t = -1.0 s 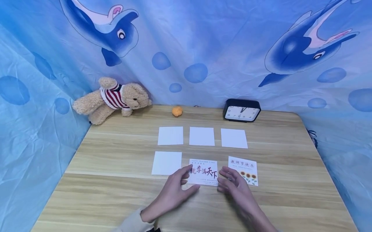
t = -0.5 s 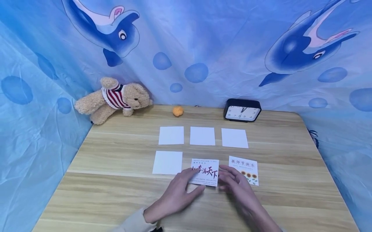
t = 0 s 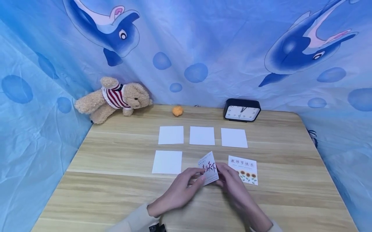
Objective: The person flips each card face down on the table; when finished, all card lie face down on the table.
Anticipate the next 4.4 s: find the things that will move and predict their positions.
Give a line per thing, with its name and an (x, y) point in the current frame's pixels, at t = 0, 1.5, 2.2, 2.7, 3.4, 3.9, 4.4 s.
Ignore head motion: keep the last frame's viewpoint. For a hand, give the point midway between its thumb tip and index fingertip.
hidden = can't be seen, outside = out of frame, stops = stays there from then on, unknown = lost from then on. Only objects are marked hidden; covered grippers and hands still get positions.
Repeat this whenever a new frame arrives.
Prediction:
card with red calligraphy and white back: (208, 169) (204, 163) stops
left hand: (202, 176) (189, 165) (185, 167) (185, 170) (186, 171) (191, 167) (208, 173)
right hand: (211, 167) (210, 162) (212, 163) (212, 164) (212, 164) (214, 168) (227, 167)

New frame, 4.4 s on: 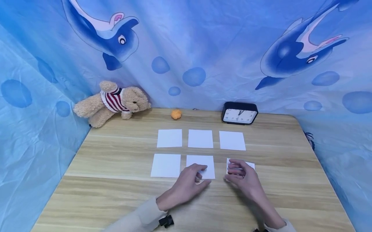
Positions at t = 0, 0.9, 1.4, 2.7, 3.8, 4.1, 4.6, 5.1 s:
sunflower card with white back: (241, 171) (241, 172) (241, 172) (239, 171) (232, 164) stops
left hand: (206, 175) (227, 172) (229, 173) (233, 174) (232, 167) (229, 165) (223, 159) (217, 159)
right hand: (225, 170) (248, 171) (253, 171) (256, 164) (232, 168) (234, 167) (241, 165) (244, 164)

